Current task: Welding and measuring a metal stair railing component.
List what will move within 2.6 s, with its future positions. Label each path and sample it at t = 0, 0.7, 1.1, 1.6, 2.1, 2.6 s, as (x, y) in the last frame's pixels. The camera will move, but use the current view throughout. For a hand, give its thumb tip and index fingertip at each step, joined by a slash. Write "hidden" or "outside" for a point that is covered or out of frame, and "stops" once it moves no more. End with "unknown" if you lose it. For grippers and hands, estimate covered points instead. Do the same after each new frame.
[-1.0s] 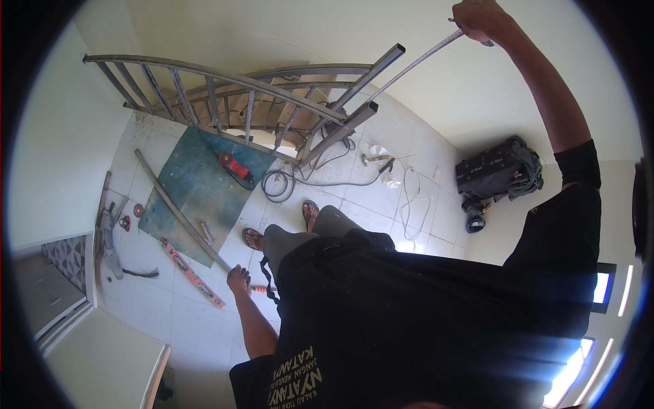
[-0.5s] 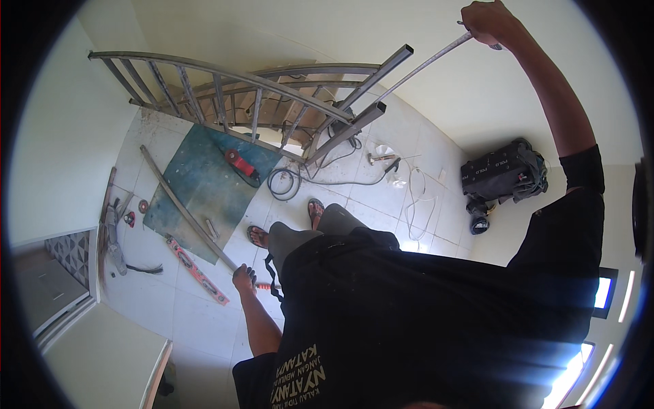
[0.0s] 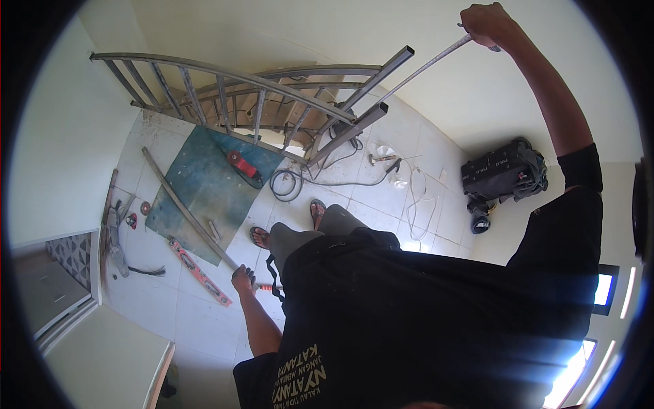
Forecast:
tape measure: (460, 43) (462, 45) (461, 46) (460, 46) (472, 39) (257, 126)
long square metal tube: (186, 215) (186, 213) (185, 213) (185, 213) (181, 216) (166, 213)
left hand: (242, 265)/(243, 264) (242, 265)/(243, 264) (241, 265)/(243, 265) (238, 268)/(240, 267) (237, 276)/(239, 276) (221, 254)/(220, 254)
right hand: (474, 31)/(476, 28) (478, 33)/(483, 31) (485, 31)/(482, 31) (483, 30)/(478, 28) (488, 21)/(488, 20) (316, 136)/(324, 147)

